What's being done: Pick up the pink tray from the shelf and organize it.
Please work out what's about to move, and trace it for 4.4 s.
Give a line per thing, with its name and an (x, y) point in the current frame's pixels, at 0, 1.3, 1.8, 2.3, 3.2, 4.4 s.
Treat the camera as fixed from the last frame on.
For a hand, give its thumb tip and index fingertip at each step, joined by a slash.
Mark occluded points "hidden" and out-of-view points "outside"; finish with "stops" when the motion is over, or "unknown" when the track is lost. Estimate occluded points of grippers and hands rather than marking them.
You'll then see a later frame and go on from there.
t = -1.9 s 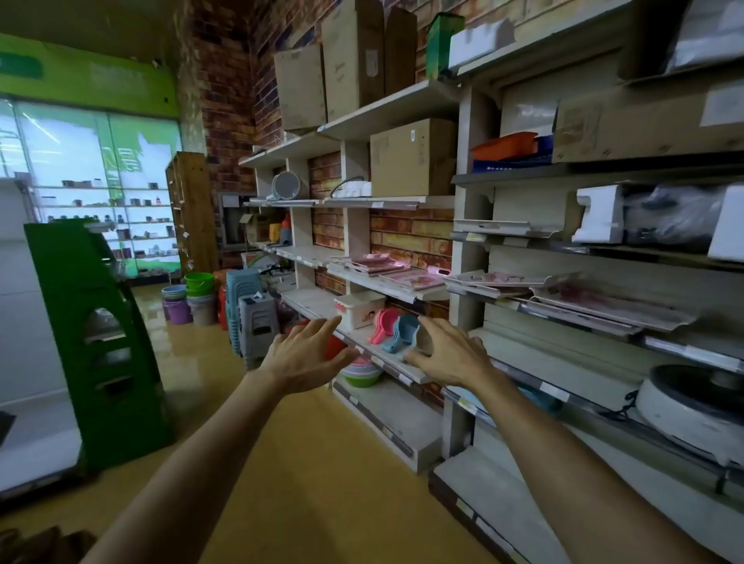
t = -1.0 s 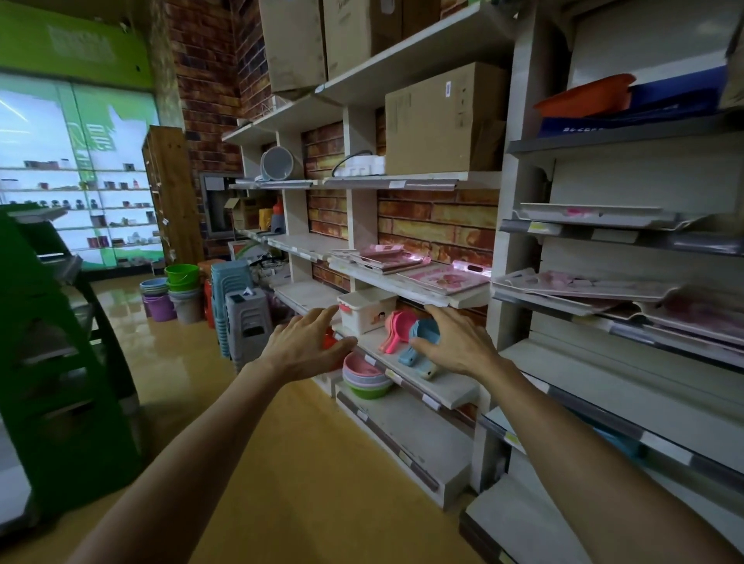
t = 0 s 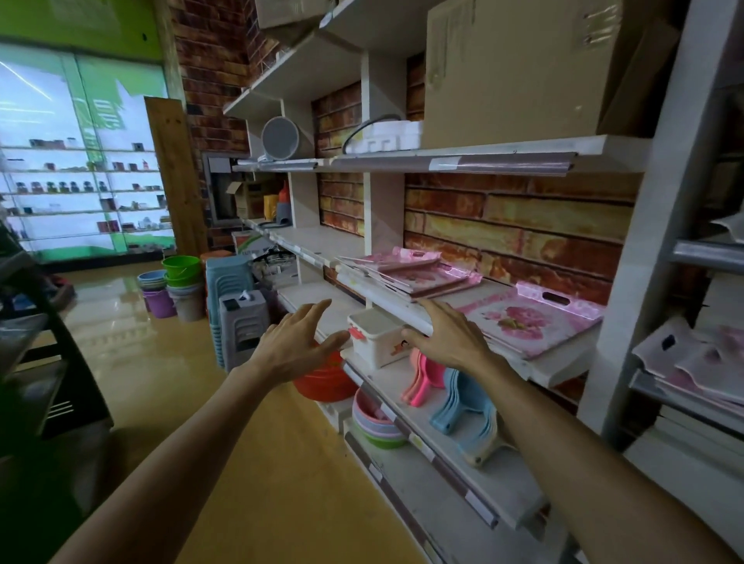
pink peony tray: (393, 259) (376, 252) (376, 253) (385, 239) (373, 250) (371, 256)
left hand: (350, 332)/(331, 295) (346, 237)/(347, 231) (354, 232)/(357, 229) (364, 228)/(368, 228) (358, 245)/(358, 247) (370, 245)/(370, 247)
right hand: (402, 333)/(417, 301) (396, 253)/(399, 259) (406, 261)/(403, 261) (415, 239)/(412, 243) (389, 250)/(395, 252) (396, 237)/(395, 240)

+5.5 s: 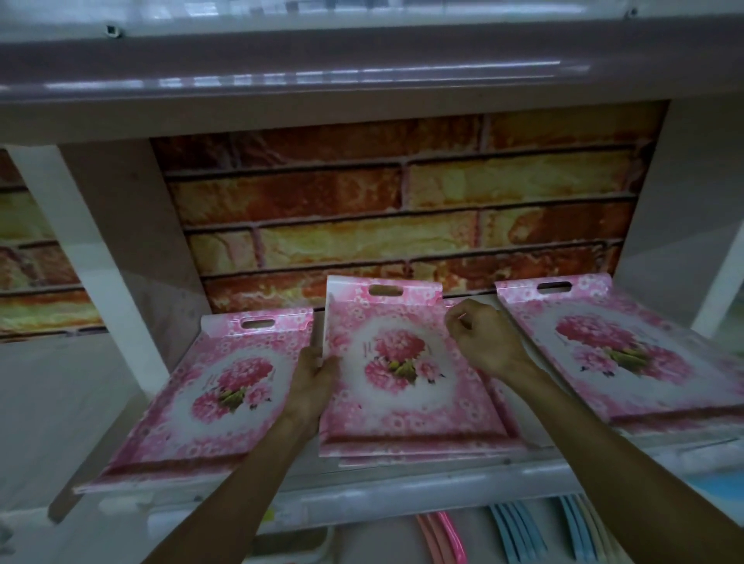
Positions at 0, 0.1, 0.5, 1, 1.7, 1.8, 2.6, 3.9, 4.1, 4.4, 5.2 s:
pink peony tray: (400, 365) (395, 350) (376, 310) (289, 319) (211, 384) (210, 388) (217, 387) stops
pink peony tray: hidden hidden (422, 404) (422, 404) (422, 404) (422, 404) (422, 404) (405, 345) (385, 326) (348, 325) (217, 360)
left hand: (337, 355)/(331, 356) (328, 344)/(324, 344) (295, 315)/(290, 310) (207, 320)/(202, 330) (155, 378)/(146, 390) (158, 382)/(146, 395) (224, 364)/(226, 362) (349, 289)/(350, 289) (321, 277)/(329, 273) (282, 273)/(289, 270) (165, 372)/(156, 376)
right hand: (451, 318)/(448, 327) (460, 315)/(458, 326) (449, 290)/(452, 304) (368, 297)/(372, 311) (291, 369)/(296, 383) (289, 373)/(295, 385) (333, 350)/(345, 359) (470, 324)/(476, 337) (463, 320)/(473, 326) (428, 325)/(438, 344) (301, 355)/(304, 376)

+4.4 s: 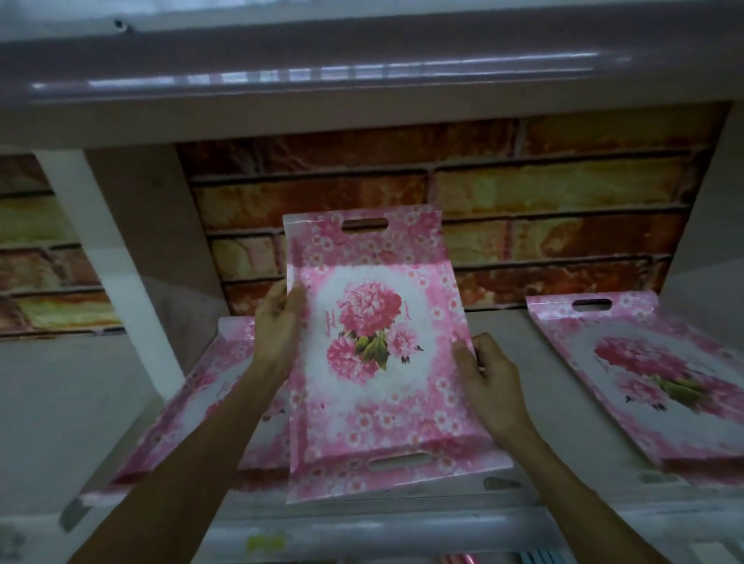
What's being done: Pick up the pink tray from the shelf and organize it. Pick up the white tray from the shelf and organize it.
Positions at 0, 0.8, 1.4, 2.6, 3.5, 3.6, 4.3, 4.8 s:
pink peony tray: (371, 342) (267, 367) (262, 392) (280, 346) stops
left hand: (304, 284)/(311, 280) (182, 380)/(174, 383) (163, 403)/(157, 411) (528, 348)/(534, 363) outside outside outside outside
right hand: (457, 344)/(468, 366) (320, 369)/(323, 392) (302, 395)/(311, 400) outside unknown

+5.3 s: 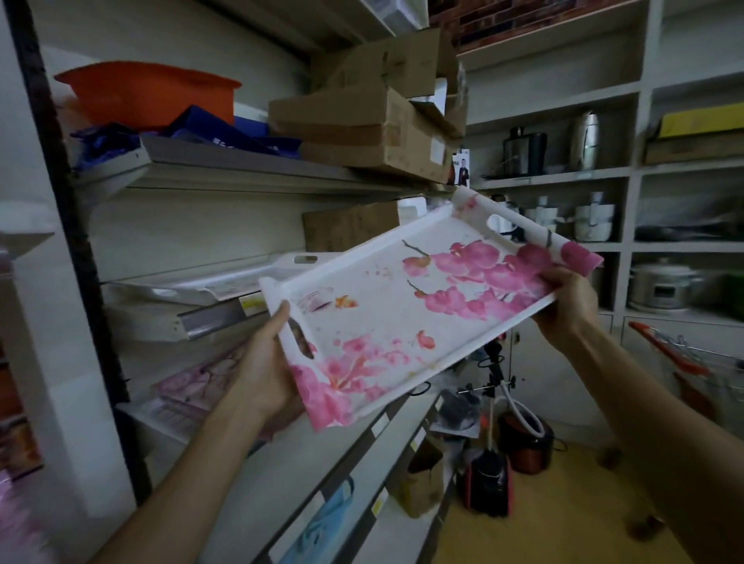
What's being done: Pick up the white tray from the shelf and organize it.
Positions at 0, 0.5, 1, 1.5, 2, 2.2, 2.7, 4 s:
white tray with pink orchids: (418, 305) (421, 296) (359, 338) (250, 494) outside outside outside outside
left hand: (295, 304)/(327, 312) (320, 348)/(343, 352) (186, 410)/(233, 382) (77, 544)/(103, 521) outside outside outside outside
right hand: (538, 279)/(535, 266) (511, 277)/(492, 284) (454, 314)/(435, 326) (345, 398)/(328, 417) (146, 481)/(141, 478) (48, 537)/(61, 513) (10, 563)/(15, 544) (103, 466)/(89, 493)

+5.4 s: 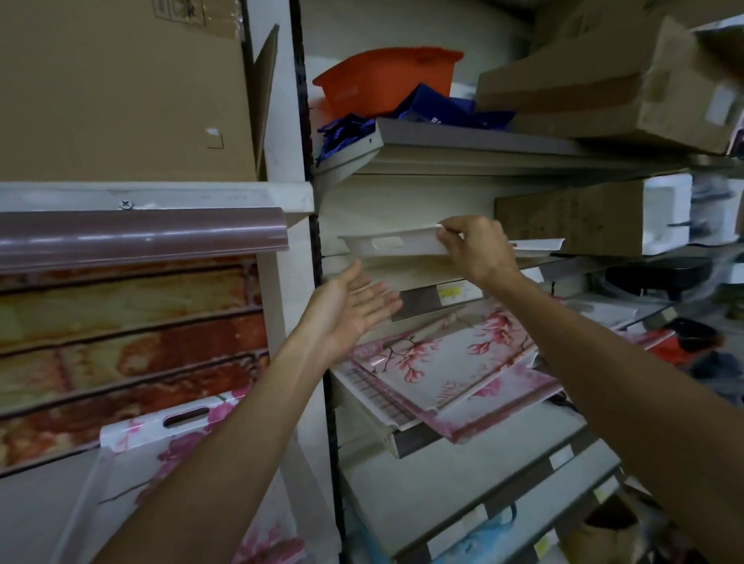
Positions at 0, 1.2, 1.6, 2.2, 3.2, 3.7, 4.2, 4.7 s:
white plaid and floral tray: (448, 243) (492, 275) (495, 332) (392, 413) (184, 486) (158, 457) (172, 493) (178, 504)
left hand: (368, 265)/(380, 280) (479, 306)/(474, 280) (428, 347)/(438, 332) (300, 407)/(313, 399) (6, 526)/(48, 529) (27, 502)/(24, 500) (53, 536)/(52, 542) (59, 549)/(61, 553)
right hand: (443, 228)/(439, 234) (630, 248)/(595, 257) (619, 310)/(610, 317) (511, 346)/(488, 356) (273, 388)/(273, 388) (251, 444)/(239, 415) (262, 478)/(254, 466) (268, 488)/(263, 483)

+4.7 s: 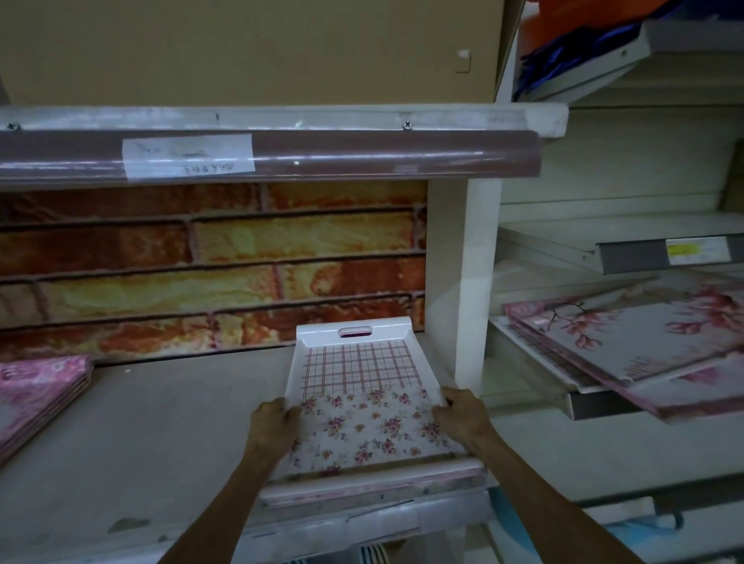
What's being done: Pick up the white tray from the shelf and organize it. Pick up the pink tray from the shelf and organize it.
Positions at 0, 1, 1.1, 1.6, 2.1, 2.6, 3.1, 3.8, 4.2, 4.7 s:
white plaid and floral tray: (363, 401) (326, 372) stops
pink magnolia branch tray: (645, 328) (645, 328) (645, 328) (645, 328) (649, 325) (654, 311) (661, 308) outside outside (691, 467)
left hand: (292, 406)/(291, 410) (384, 350)/(390, 352) (431, 342)/(435, 344) (671, 358)/(672, 358) (689, 369)/(692, 358) (697, 334)/(696, 334) (720, 335)/(742, 318) outside outside (656, 424)/(651, 429)
right hand: (438, 409)/(431, 405) (592, 377)/(591, 389) (625, 383)/(624, 394) outside outside outside outside/(743, 306) outside outside outside

